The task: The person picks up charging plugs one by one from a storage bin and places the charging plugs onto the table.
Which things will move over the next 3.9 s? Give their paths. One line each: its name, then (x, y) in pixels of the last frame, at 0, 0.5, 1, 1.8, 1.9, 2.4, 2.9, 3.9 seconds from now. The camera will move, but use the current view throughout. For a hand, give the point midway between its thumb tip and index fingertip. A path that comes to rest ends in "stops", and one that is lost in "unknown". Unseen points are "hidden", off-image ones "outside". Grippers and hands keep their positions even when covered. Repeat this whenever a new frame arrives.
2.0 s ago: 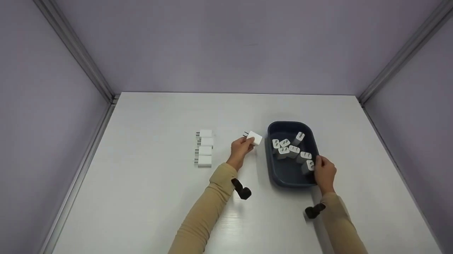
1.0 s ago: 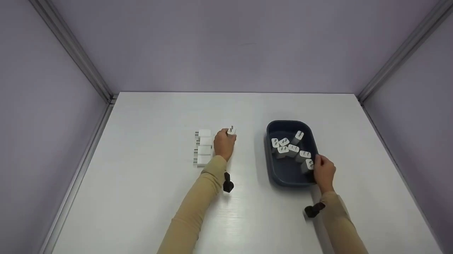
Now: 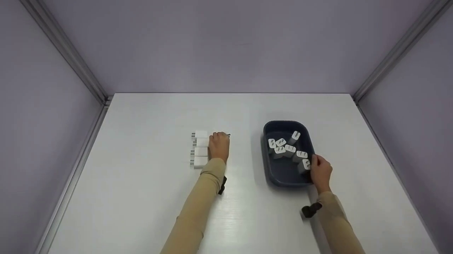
left hand: (223, 136) (222, 135) (223, 138) (224, 137) (224, 137) (222, 138) (228, 140) (259, 142)

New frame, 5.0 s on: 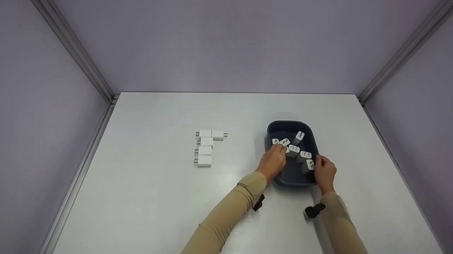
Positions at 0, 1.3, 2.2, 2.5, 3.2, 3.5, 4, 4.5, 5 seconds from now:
white charging plug: (285, 151) (287, 154) (288, 155) (288, 154) (290, 152) (289, 152) (289, 149) (283, 143) (273, 141)
left hand: (284, 150) (284, 153) (284, 154) (285, 152) (289, 150) (288, 150) (288, 146) (282, 140) (272, 138)

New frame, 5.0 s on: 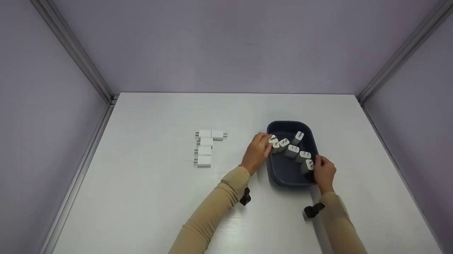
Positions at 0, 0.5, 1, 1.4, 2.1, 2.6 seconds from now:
white charging plug: (273, 141) (258, 143) (247, 143) (238, 142) (230, 143) (223, 143)
left hand: (272, 138) (258, 141) (248, 141) (239, 141) (233, 142) (227, 143)

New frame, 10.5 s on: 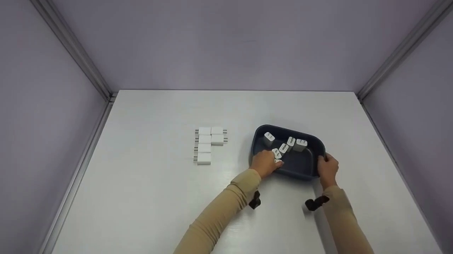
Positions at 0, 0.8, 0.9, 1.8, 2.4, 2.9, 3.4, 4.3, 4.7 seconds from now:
white charging plug: (277, 161) (274, 159) (273, 157) (265, 148) (259, 144) (244, 141) (233, 146) (226, 154) (226, 160)
left hand: (277, 163) (273, 160) (273, 158) (267, 144) (259, 138) (248, 135) (237, 141) (228, 150) (228, 155)

